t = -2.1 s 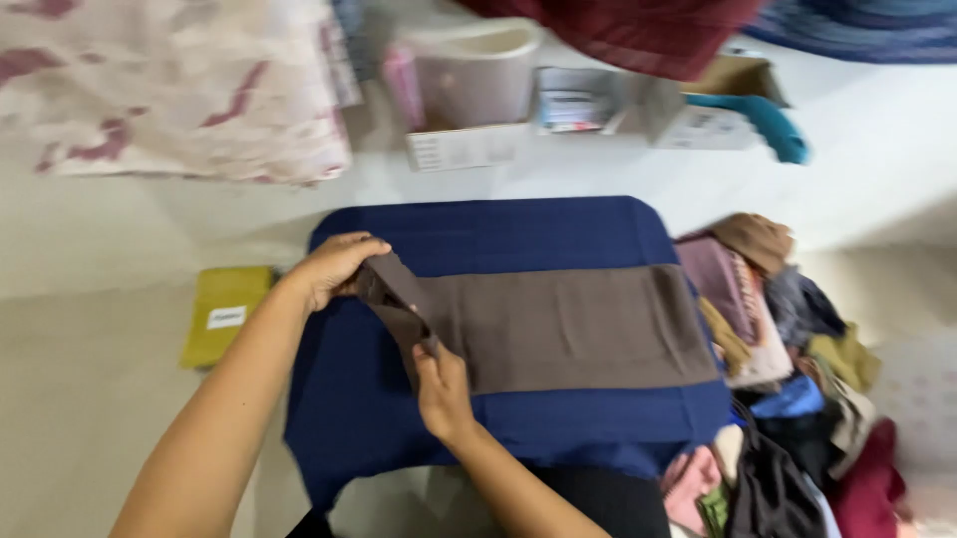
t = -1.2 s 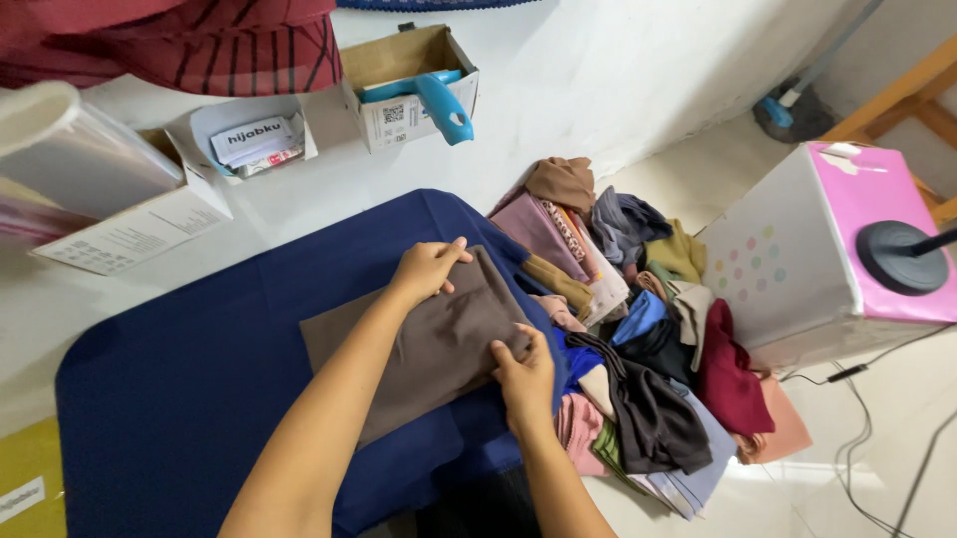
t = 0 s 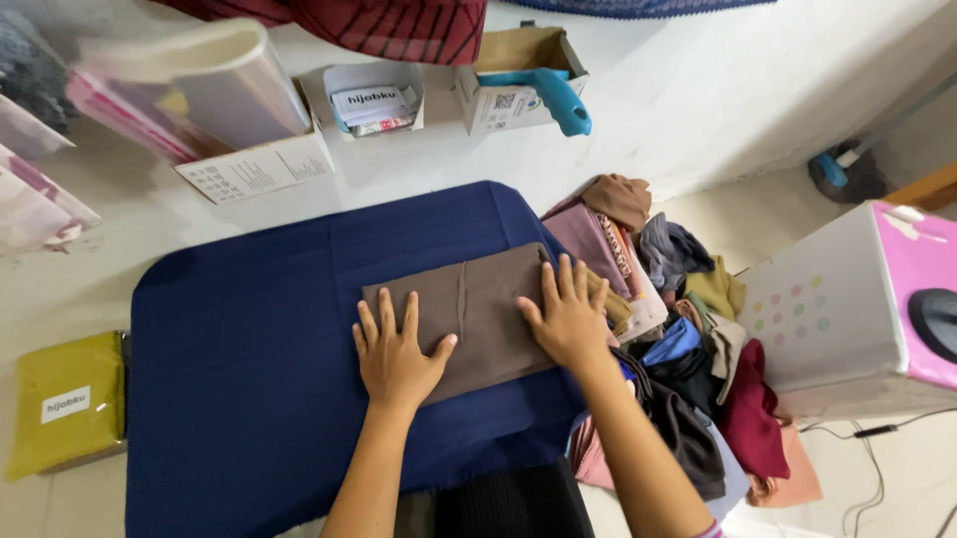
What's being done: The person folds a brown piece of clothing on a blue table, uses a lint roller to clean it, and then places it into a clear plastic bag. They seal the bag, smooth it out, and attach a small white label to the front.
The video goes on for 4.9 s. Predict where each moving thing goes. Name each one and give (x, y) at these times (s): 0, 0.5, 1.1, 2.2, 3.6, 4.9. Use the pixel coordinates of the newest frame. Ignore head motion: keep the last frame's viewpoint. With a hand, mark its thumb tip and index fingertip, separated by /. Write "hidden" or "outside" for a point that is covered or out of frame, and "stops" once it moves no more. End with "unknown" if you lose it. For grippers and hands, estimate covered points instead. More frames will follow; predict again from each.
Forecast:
brown cloth: (464, 323) (466, 325) (477, 330) (377, 326) (364, 331) (364, 331)
blue lint roller: (544, 85) (544, 85) (544, 85) (544, 85) (530, 84) (371, 309)
left hand: (451, 341)/(411, 297) (441, 316)/(422, 281) (398, 309)/(380, 309) (270, 309)/(256, 307) (326, 391)/(311, 329) (313, 402)/(277, 319)
right hand: (520, 301)/(545, 268) (493, 286)/(497, 252) (522, 276)/(538, 263) (425, 264)/(442, 226) (514, 105)/(546, 52) (392, 349)/(383, 319)

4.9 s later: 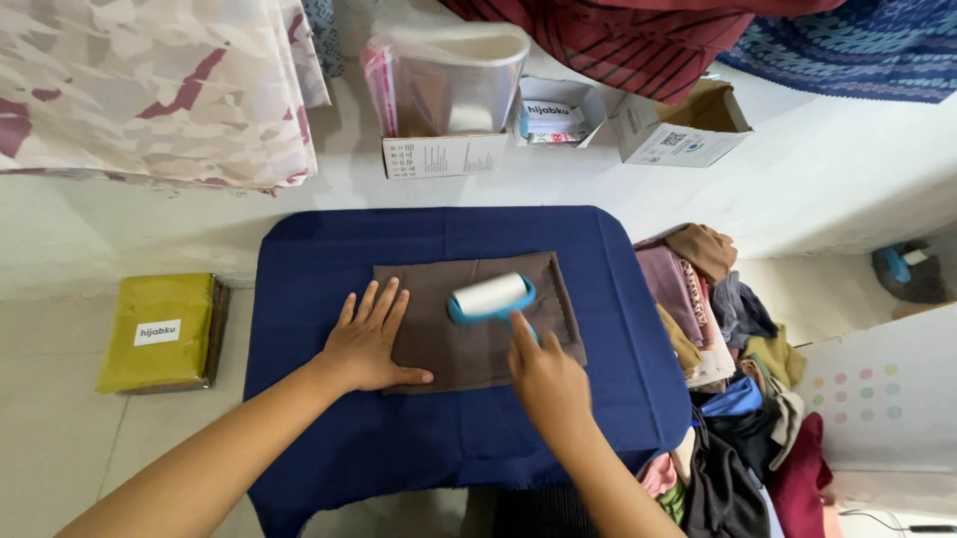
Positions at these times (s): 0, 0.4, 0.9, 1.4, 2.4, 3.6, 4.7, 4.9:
brown cloth: (473, 332) (473, 332) (473, 332) (473, 332) (473, 332) (473, 332) (481, 325) (489, 322)
blue lint roller: (499, 305) (488, 281) (522, 323) (512, 350) (497, 293) (712, 131) stops
left hand: (433, 381)/(404, 295) (434, 381)/(403, 297) (417, 380)/(388, 287) (401, 399)/(379, 299) (417, 388)/(398, 292) (417, 390)/(402, 294) (399, 271)/(389, 266) (405, 263)/(407, 249)
right hand: (516, 347)/(513, 317) (507, 317)/(504, 288) (557, 353)/(543, 324) (549, 362)/(524, 335) (528, 294)/(519, 280) (737, 129)/(721, 133) (362, 392)/(417, 330) (365, 382)/(425, 326)

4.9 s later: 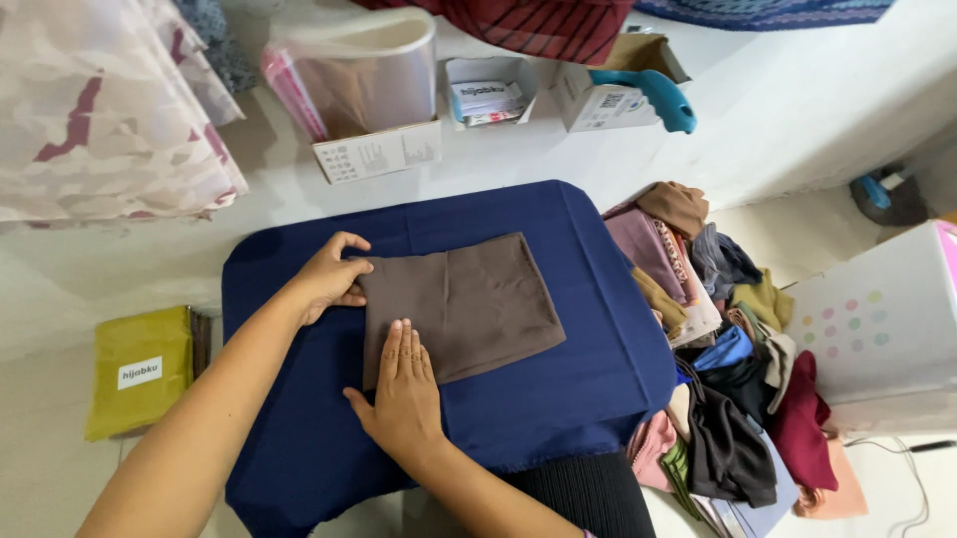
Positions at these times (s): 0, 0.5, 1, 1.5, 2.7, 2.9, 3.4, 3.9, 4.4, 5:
brown cloth: (461, 311) (492, 302) (501, 296) (508, 300) (512, 296) (513, 298) (504, 307) stops
left hand: (369, 265)/(369, 251) (417, 262)/(444, 250) (511, 227)/(489, 233) (524, 237)/(507, 238) (481, 246)/(463, 253) (481, 255)/(461, 252) (481, 255)/(478, 230) (531, 360)/(502, 279) (505, 357)/(476, 264) (415, 227)/(410, 201)
right hand: (346, 389)/(397, 325) (450, 350)/(459, 314) (542, 321)/(528, 317) (550, 325)/(537, 327) (531, 334)/(534, 329) (532, 340)/(535, 343) (538, 345)/(572, 345) (508, 300)/(512, 261) (507, 302)/(530, 256) (456, 201)/(462, 174)

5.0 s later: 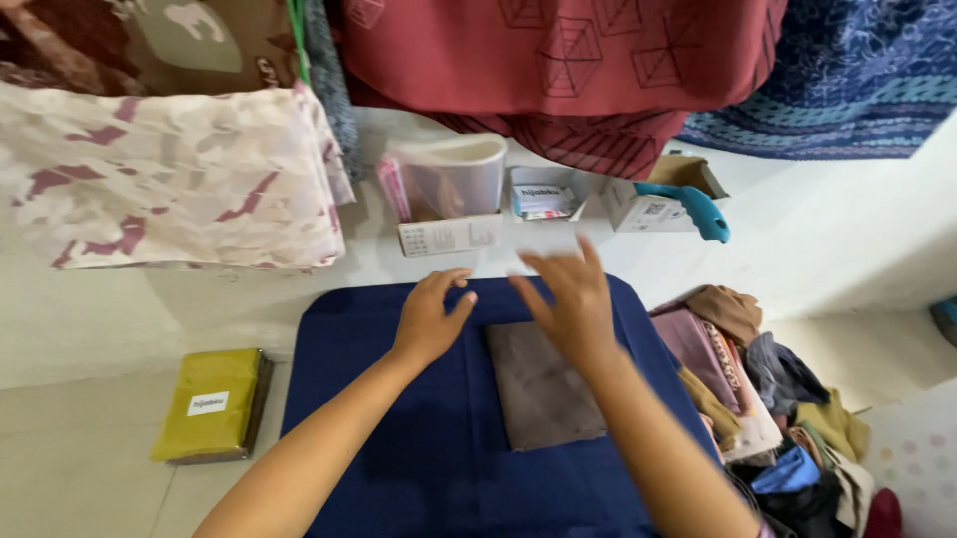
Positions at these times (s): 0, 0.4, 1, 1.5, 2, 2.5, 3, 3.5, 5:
clear plastic bag: hidden (439, 178) (404, 141) (462, 359) (403, 389) (386, 399) (378, 393) (371, 393) (407, 373)
left hand: (472, 298)/(471, 276) (427, 283)/(427, 269) (418, 282)/(421, 272) (369, 272)/(464, 307) (379, 381)/(382, 373) (375, 426)/(348, 352) (403, 455)/(395, 460) (404, 440)/(396, 454) (325, 340)/(322, 327)
right hand: (511, 279)/(519, 257) (458, 173)/(454, 162) (469, 85)/(480, 80) (486, 407)/(474, 412) (480, 402)/(466, 405) (516, 400)/(511, 392) (496, 426)/(497, 430) (451, 461)/(439, 420) (573, 393)/(569, 391)

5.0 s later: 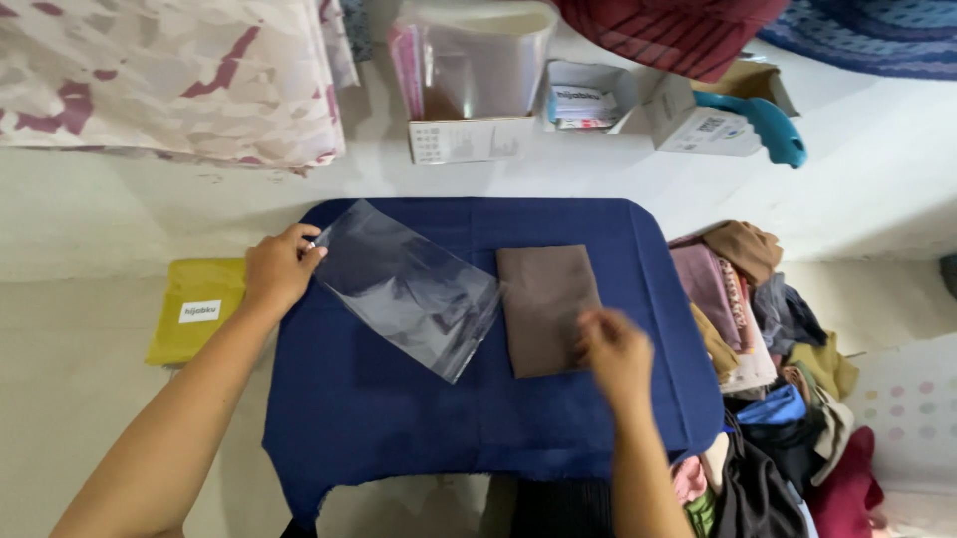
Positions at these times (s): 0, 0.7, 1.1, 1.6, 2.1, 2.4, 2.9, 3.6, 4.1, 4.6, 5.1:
brown cloth: (549, 309) (562, 309) (564, 304) (566, 304) (583, 305) (583, 323) (579, 319) (580, 305) (585, 317) (584, 304) (571, 304)
left hand: (320, 250)/(316, 236) (521, 319)/(526, 301) (531, 376)/(533, 361) (535, 378)/(534, 363) (504, 277)/(521, 302) (530, 313)/(498, 307) (515, 341)/(503, 297) (537, 322)/(528, 295) (503, 338)/(521, 329) (526, 287)/(513, 281) (528, 289)/(518, 282)
right hand: (583, 320)/(578, 318) (562, 310)/(592, 291) (556, 306)/(578, 299) (557, 290)/(562, 279) (579, 314)/(552, 275) (567, 368)/(557, 323) (565, 364)/(558, 352) (580, 311)/(568, 306) (624, 371)/(620, 358) (627, 314)/(635, 301) (550, 315)/(563, 293)

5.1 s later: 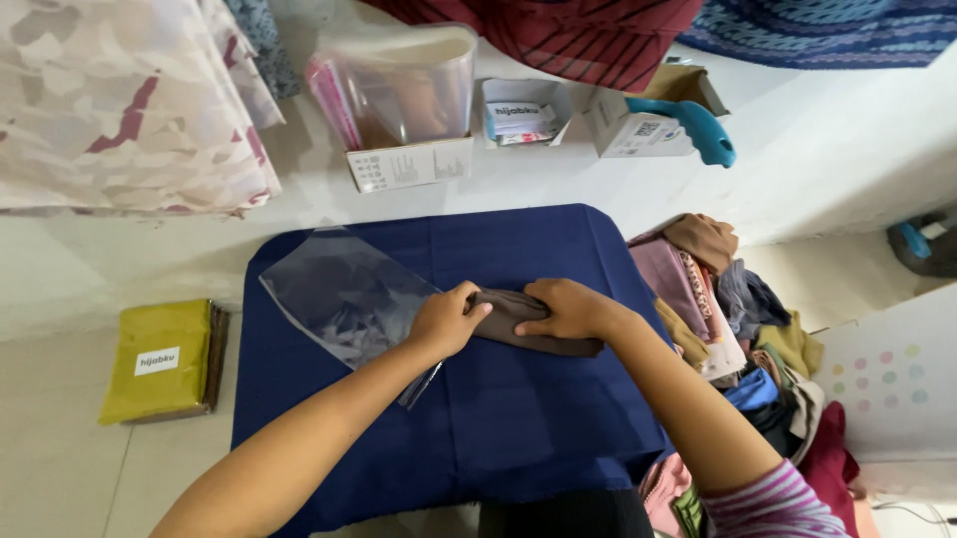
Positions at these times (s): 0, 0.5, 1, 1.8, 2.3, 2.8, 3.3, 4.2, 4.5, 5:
brown cloth: (526, 321) (528, 332) (548, 346) (485, 371) (461, 377) (466, 358) (447, 356) (459, 358) (457, 359) (435, 366)
clear plastic bag: (351, 302) (351, 302) (357, 311) (350, 304) (374, 295) (406, 287) (386, 281) (392, 286) (387, 286) (398, 305)
left hand: (490, 306)/(481, 299) (487, 321)/(486, 311) (428, 344)/(418, 336) (397, 341)/(399, 344) (405, 334)/(407, 335) (432, 335)/(425, 341) (428, 326)/(423, 326) (423, 352)/(416, 352) (422, 348)/(411, 351) (401, 404)/(358, 406)
right hand: (515, 330)/(527, 305) (556, 363)/(502, 346) (564, 376)/(528, 325) (507, 401)/(463, 359) (497, 406)/(449, 379) (482, 387)/(450, 346) (455, 381)/(434, 333) (417, 393)/(419, 357) (425, 399)/(399, 358) (475, 454)/(437, 384)

